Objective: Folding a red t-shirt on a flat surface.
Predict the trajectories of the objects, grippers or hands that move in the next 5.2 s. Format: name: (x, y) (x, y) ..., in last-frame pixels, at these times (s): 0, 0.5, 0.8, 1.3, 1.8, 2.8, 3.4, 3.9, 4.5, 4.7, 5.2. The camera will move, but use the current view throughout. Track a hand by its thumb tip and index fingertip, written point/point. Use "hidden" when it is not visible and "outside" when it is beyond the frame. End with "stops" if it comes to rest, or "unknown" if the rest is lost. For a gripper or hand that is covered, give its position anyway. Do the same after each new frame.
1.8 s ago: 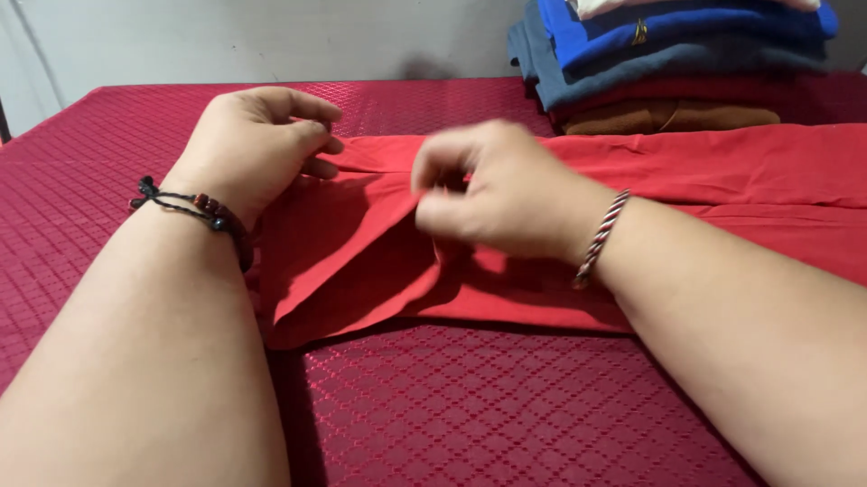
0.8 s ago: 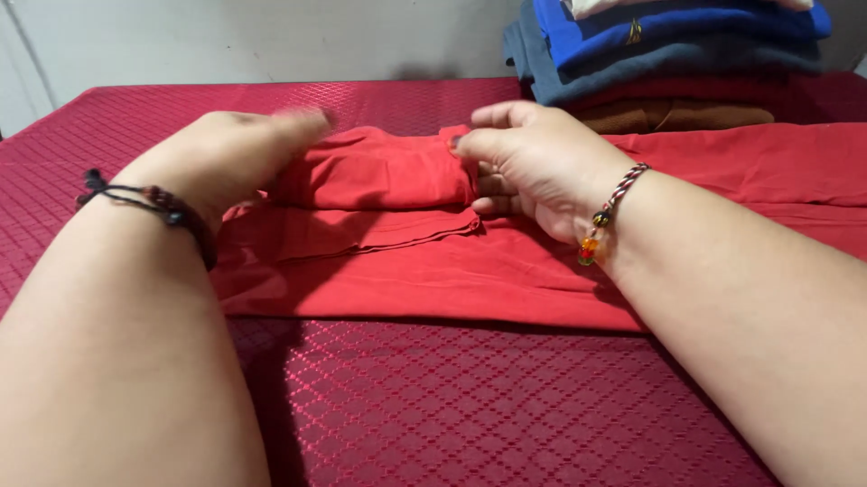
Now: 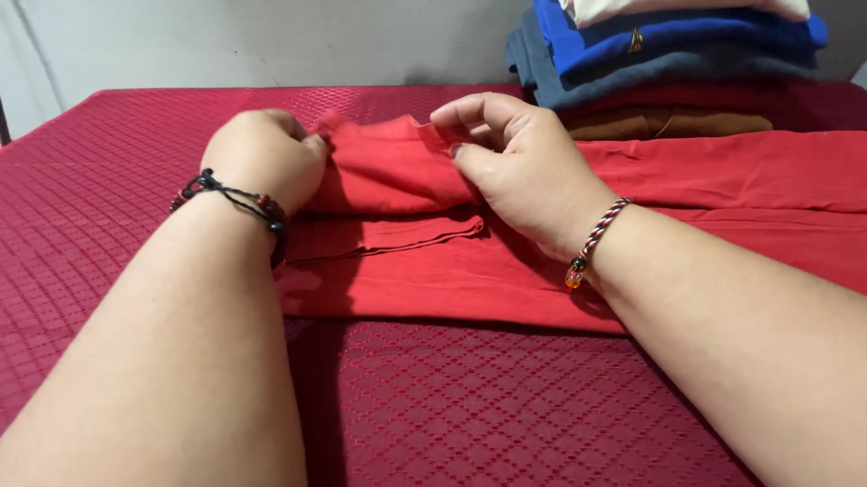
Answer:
red t-shirt: (522, 250) (514, 251) (494, 275) (499, 289) (570, 201) (601, 194) (549, 254) (557, 232) (567, 236) (561, 235) (569, 227)
left hand: (330, 149)/(313, 151) (322, 158)/(322, 154) (336, 149)/(316, 138) (385, 169)/(342, 148) (361, 145)/(315, 127) (397, 155)/(357, 133) (440, 141)/(410, 129) (455, 157)/(425, 135) (548, 170)/(533, 154) (550, 169)/(533, 160) (549, 169)/(537, 164)
right hand: (455, 147)/(432, 128) (484, 160)/(460, 152) (441, 172)/(433, 146) (420, 220)/(427, 173) (416, 218)/(428, 168) (430, 202)/(448, 148) (491, 182)/(501, 145) (611, 123)/(608, 127) (655, 142)/(647, 138) (673, 157)/(678, 132) (686, 164)/(710, 135)

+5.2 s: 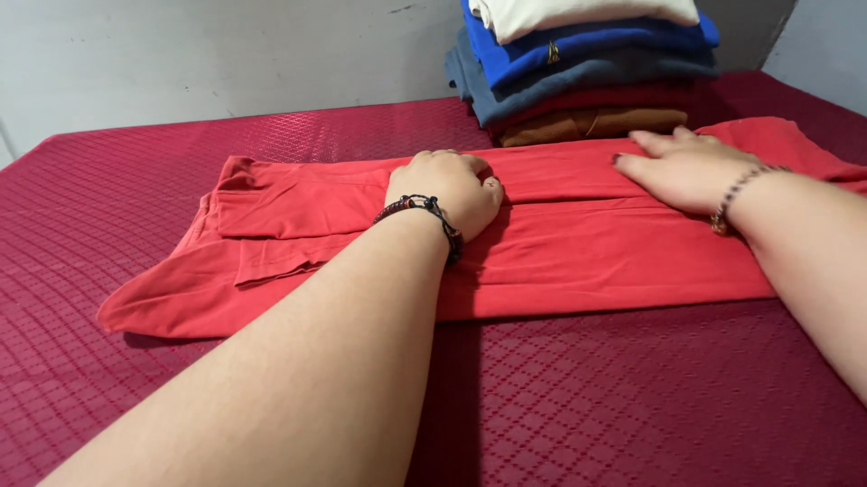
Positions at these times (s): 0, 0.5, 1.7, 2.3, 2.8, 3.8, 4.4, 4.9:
red t-shirt: (522, 230) (525, 234) (522, 236) (519, 236) (525, 243) (503, 279) (455, 255) (447, 267)
left hand: (490, 179)/(483, 175) (500, 185)/(495, 183) (497, 194)/(488, 188) (492, 196)/(496, 193) (510, 199)/(495, 192) (353, 168)/(346, 153) (232, 175)/(224, 158) (230, 175)/(250, 165)
right hand: (619, 162)/(640, 133) (701, 150)/(698, 130) (767, 125)/(791, 118) (795, 112)/(790, 117) (635, 155)/(643, 128) (452, 240)/(434, 194) (358, 185)/(391, 179) (367, 198)/(366, 162)

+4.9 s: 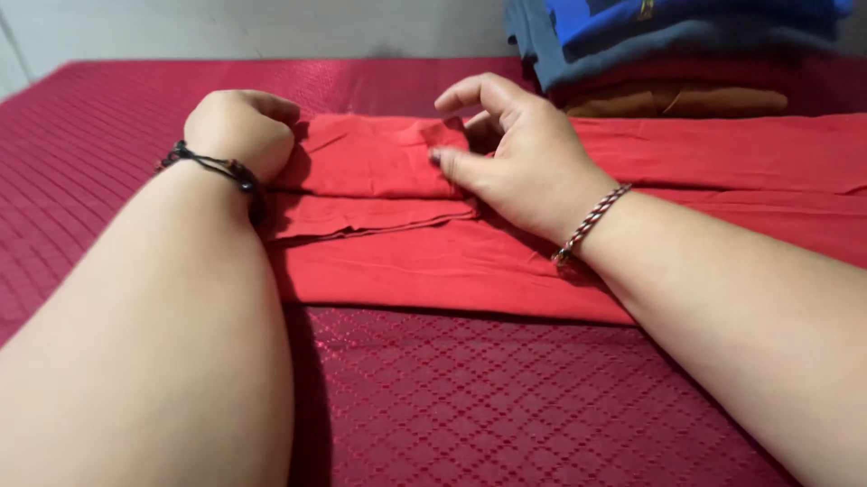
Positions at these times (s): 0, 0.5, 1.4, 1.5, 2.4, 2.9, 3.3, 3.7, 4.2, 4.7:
red t-shirt: (508, 243) (515, 248) (520, 238) (518, 238) (519, 246) (519, 246) (519, 248) (523, 245) (527, 245) (590, 192)
left hand: (278, 118)/(298, 108) (249, 111)/(269, 71) (340, 101)/(316, 100) (337, 86)/(326, 76) (314, 131)/(323, 124) (306, 141)/(343, 138) (326, 132)/(350, 121) (297, 143)/(337, 139) (302, 141)/(306, 141) (371, 147)/(372, 135)
right hand: (439, 158)/(441, 117) (454, 163)/(429, 149) (455, 132)/(447, 112) (455, 136)/(449, 115) (440, 162)/(424, 150) (440, 157)/(430, 121) (443, 149)/(419, 132) (447, 158)/(443, 115) (463, 167)/(456, 113) (423, 196)/(410, 168)

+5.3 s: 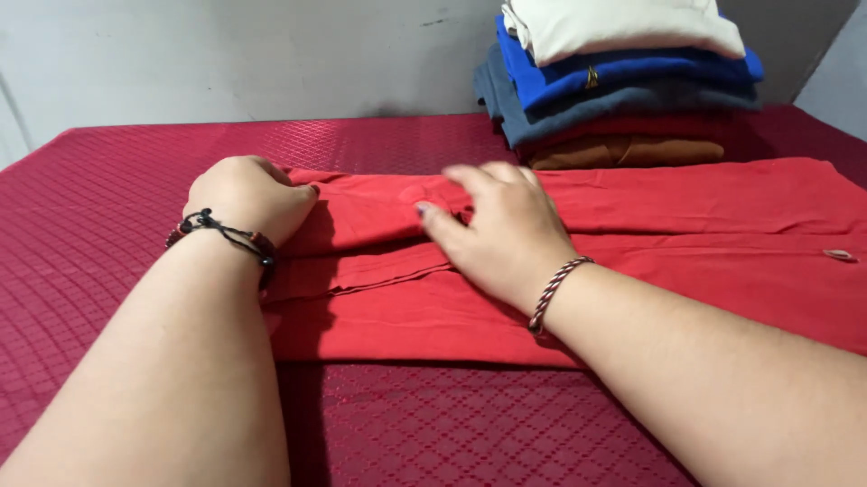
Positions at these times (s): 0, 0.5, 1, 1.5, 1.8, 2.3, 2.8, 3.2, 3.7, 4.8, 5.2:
red t-shirt: (580, 246) (581, 237) (572, 241) (590, 238) (577, 240) (584, 239) (575, 238) (577, 239) (577, 243) (547, 262) (607, 279)
left hand: (307, 193)/(283, 185) (315, 164)/(307, 151) (299, 201)/(339, 198) (284, 196)/(316, 160) (320, 203)/(329, 177) (285, 200)/(318, 180) (300, 198)/(302, 170) (318, 207)/(345, 192) (333, 205)/(302, 174) (518, 244)/(514, 195) (612, 232)/(614, 218)
right hand: (419, 220)/(437, 188) (439, 206)/(439, 199) (428, 222)/(424, 195) (441, 212)/(434, 199) (420, 219)/(407, 187) (434, 219)/(428, 215) (438, 225)/(408, 208) (436, 232)/(409, 208) (432, 230)/(436, 178) (632, 230)/(635, 216) (643, 221)/(640, 212)

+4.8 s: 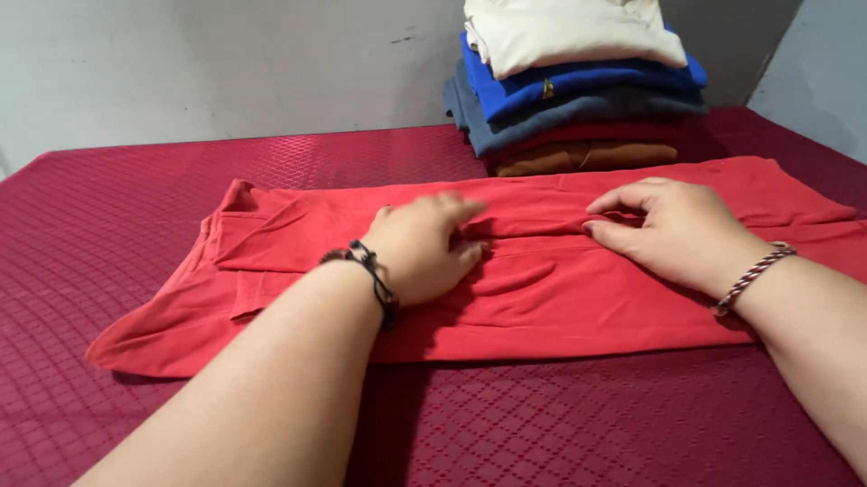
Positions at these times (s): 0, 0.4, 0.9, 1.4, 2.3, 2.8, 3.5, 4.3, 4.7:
red t-shirt: (512, 264) (570, 278) (588, 265) (583, 267) (449, 262) (510, 261) (514, 261) (538, 290) (543, 298)
left hand: (480, 247)/(478, 201) (569, 232)/(574, 219) (569, 222)/(578, 214) (570, 221)/(578, 207) (597, 233)/(567, 215) (486, 192)/(482, 171) (508, 240)/(478, 218) (566, 242)/(542, 229) (575, 236)/(553, 233)
right hand: (590, 230)/(595, 217) (601, 221)/(598, 213) (634, 220)/(628, 205) (766, 189)/(740, 180) (642, 206)/(654, 182) (693, 194)/(704, 182) (606, 232)/(618, 224) (597, 250)/(607, 239) (606, 232)/(619, 234)

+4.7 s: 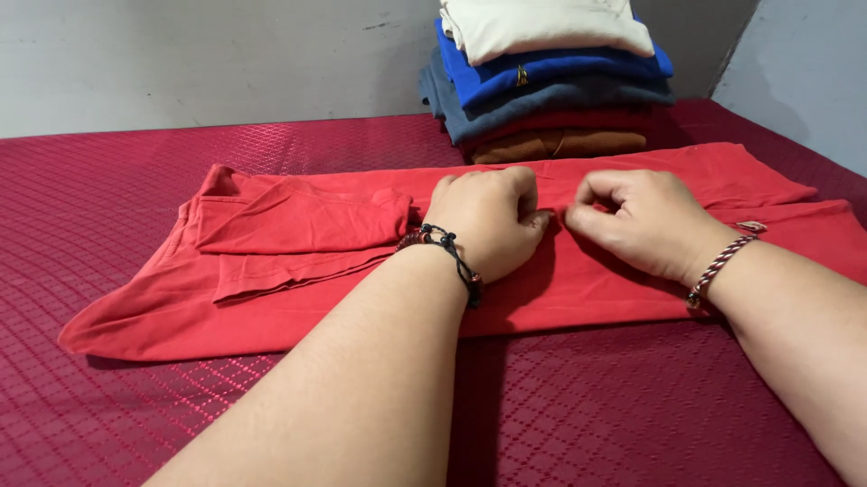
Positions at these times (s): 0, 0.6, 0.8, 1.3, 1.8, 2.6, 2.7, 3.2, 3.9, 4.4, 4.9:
red t-shirt: (515, 281) (532, 256) (529, 251) (532, 251) (532, 249) (547, 242) (550, 243) (544, 247) (479, 260) (476, 237) (374, 227)
left hand: (544, 220)/(523, 217) (531, 209)/(499, 206) (530, 211)/(494, 193) (528, 215)/(489, 204) (515, 218)/(508, 194) (512, 232)/(538, 202) (513, 232)/(539, 201) (517, 223)/(537, 183) (433, 97)/(485, 142) (475, 158)/(485, 120) (519, 133)/(526, 109)
right hand: (575, 216)/(587, 219) (624, 198)/(661, 210) (650, 176)/(679, 192) (754, 164)/(762, 207) (770, 184)/(777, 179) (750, 189)/(782, 190) (745, 191)/(784, 200) (742, 182)/(776, 171) (523, 122)/(500, 106) (559, 169)/(551, 156) (566, 155)/(553, 131)

